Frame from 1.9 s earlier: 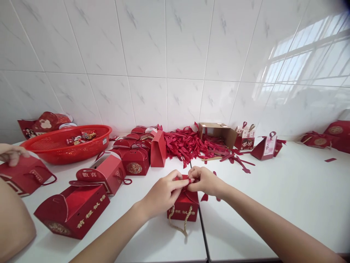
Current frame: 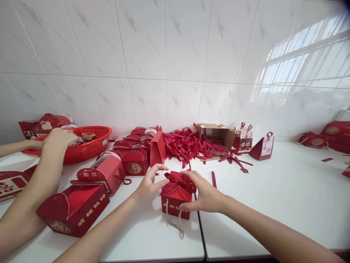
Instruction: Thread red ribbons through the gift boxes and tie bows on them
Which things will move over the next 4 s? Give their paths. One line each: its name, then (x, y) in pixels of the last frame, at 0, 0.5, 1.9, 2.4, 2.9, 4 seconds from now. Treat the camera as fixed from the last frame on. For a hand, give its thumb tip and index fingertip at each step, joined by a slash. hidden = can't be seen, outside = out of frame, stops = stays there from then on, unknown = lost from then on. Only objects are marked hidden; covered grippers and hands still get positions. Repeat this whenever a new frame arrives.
red gift box with ribbon bow and gold cord handle: (177, 195) (266, 154) (262, 162) stops
long red ribbon: hidden hidden hidden hidden (186, 163) (197, 157)
left hand: (168, 178)/(166, 172) (164, 181)/(165, 176) (188, 168)/(185, 159) (185, 171)/(185, 167) (201, 188)/(202, 190) (178, 158)/(178, 159)
right hand: (183, 210)/(180, 172) (263, 153)/(281, 149) (186, 162)/(188, 156) (190, 163)/(190, 163) (187, 160)/(189, 160) (224, 151)/(222, 151)

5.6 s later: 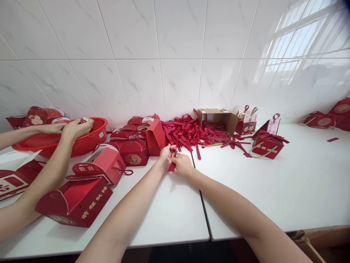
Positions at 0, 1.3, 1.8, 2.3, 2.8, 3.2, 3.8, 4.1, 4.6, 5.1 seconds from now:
long red ribbon: (172, 161) (191, 157) (181, 150) (190, 157) (178, 152) (180, 151) (182, 148) (175, 150) (181, 157) (174, 153)
left hand: (173, 141)/(176, 141) (195, 152)/(199, 161) (173, 142)/(176, 140) (190, 164)/(194, 160) (177, 149)/(178, 138) (178, 150)/(178, 149) (174, 143)/(179, 141) (174, 143)/(174, 138) (183, 149)/(185, 152) (175, 145)/(177, 145)
right hand: (167, 161)/(171, 166) (190, 143)/(193, 148) (188, 145)/(191, 153) (199, 139)/(195, 151) (181, 149)/(181, 156) (189, 150)/(187, 137) (186, 149)/(188, 149) (180, 154)/(179, 155) (187, 146)/(185, 146) (180, 152)/(184, 157)

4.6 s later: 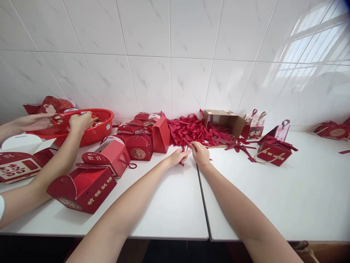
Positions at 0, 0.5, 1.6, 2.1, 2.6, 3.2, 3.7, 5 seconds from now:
long red ribbon: (185, 155) (178, 151) (179, 152) (181, 158) (182, 160) (179, 154) (183, 154) (183, 146)
left hand: (187, 147)/(189, 151) (179, 143)/(181, 143) (184, 145)/(186, 145) (192, 153)/(190, 158) (194, 158)/(188, 160) (182, 142)/(191, 148) (184, 145)/(187, 142) (178, 138)/(187, 136)
right hand: (191, 145)/(189, 145) (184, 150)/(187, 156) (185, 150)/(186, 154) (189, 144)/(189, 151) (191, 143)/(192, 151) (184, 150)/(182, 154) (183, 148)/(180, 150) (185, 143)/(185, 149)

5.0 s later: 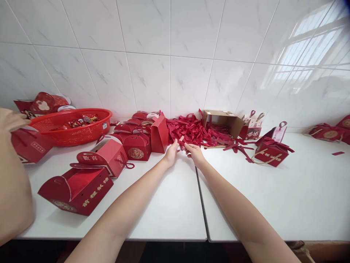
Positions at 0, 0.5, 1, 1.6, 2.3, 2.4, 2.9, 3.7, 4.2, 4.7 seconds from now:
long red ribbon: (182, 146) (182, 146) (182, 149) (188, 150) (186, 152) (185, 152) (185, 153) (183, 150) (180, 147) (179, 149)
left hand: (177, 139)/(186, 137) (177, 138)/(187, 136) (179, 137)/(188, 137) (188, 148)/(193, 151) (189, 155)/(190, 154) (188, 154)/(190, 151) (184, 163)/(189, 155) (181, 155)/(182, 142) (177, 154)/(183, 139) (178, 154)/(182, 139)
right hand: (184, 143)/(184, 149) (183, 144)/(182, 149) (183, 147)/(181, 147) (187, 145)/(185, 145) (187, 145)/(184, 145) (185, 148)/(183, 144) (183, 148)/(183, 148) (184, 144)/(184, 148) (182, 146)/(186, 151) (177, 147)/(181, 153)

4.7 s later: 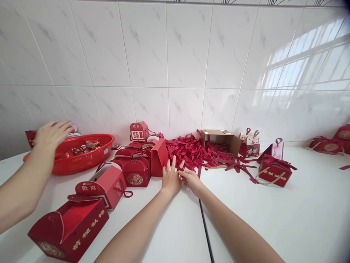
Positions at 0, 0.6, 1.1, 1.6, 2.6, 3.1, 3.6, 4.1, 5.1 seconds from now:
long red ribbon: (180, 172) (183, 173) (180, 171) (183, 172) (183, 170) (184, 171) (183, 172) (181, 171) (195, 130)
left hand: (180, 178)/(184, 161) (184, 181)/(186, 162) (180, 162)/(191, 164) (183, 164)/(192, 166) (188, 172)/(191, 166) (188, 172)/(190, 167) (182, 164)/(187, 162) (182, 165)/(187, 163) (185, 136)/(187, 140)
right hand: (178, 171)/(183, 177) (182, 169)/(186, 175) (179, 173)/(184, 177) (182, 172)/(183, 172) (184, 174)/(184, 174) (185, 174)/(184, 173) (185, 173)/(187, 175) (182, 170)/(182, 176) (217, 131)/(220, 127)

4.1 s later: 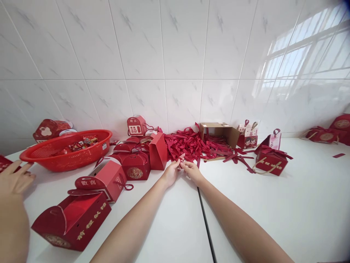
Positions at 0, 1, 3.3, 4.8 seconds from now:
long red ribbon: (180, 164) (193, 122) (210, 151) (190, 148)
left hand: (181, 157)/(185, 156) (182, 128)/(184, 132) (173, 133)/(176, 133) (187, 150)/(188, 155)
right hand: (180, 163)/(181, 168) (214, 122)/(217, 118) (205, 143)/(208, 150) (231, 121)/(238, 134)

